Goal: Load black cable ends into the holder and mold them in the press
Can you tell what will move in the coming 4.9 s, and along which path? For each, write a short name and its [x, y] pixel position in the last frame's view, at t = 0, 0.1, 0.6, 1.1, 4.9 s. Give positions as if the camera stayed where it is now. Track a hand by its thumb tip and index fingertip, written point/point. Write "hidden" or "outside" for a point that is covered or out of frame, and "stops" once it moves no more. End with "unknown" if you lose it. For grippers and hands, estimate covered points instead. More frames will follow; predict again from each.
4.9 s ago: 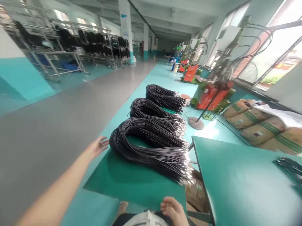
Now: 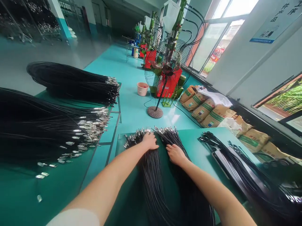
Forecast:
looped black cable bundle with metal plugs: [165, 179] [166, 178] [167, 180] [159, 172] [162, 176]
looped black cable bundle with metal plugs: [47, 129] [47, 129] [47, 129] [47, 129] outside
left hand: [160, 148]/[157, 144] [157, 144]/[156, 139] [144, 142]/[145, 138] outside/[8, 162] unknown
right hand: [169, 156]/[167, 155] [169, 156]/[167, 153] [167, 159]/[165, 154] [159, 156]/[157, 152] [29, 201]/[26, 203]

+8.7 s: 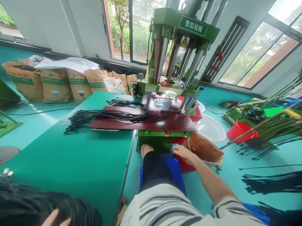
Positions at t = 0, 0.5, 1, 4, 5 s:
right hand: [175, 151]/[173, 151] [177, 123]/[174, 121] [188, 129]/[185, 126] [171, 97]/[168, 101] [177, 105]/[176, 104]

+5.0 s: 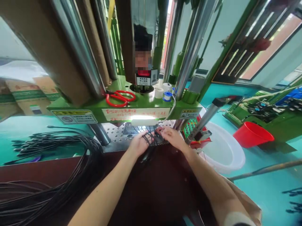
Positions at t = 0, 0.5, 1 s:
left hand: [147, 132]/[148, 132] [142, 126]/[149, 125] [153, 139]/[156, 142]

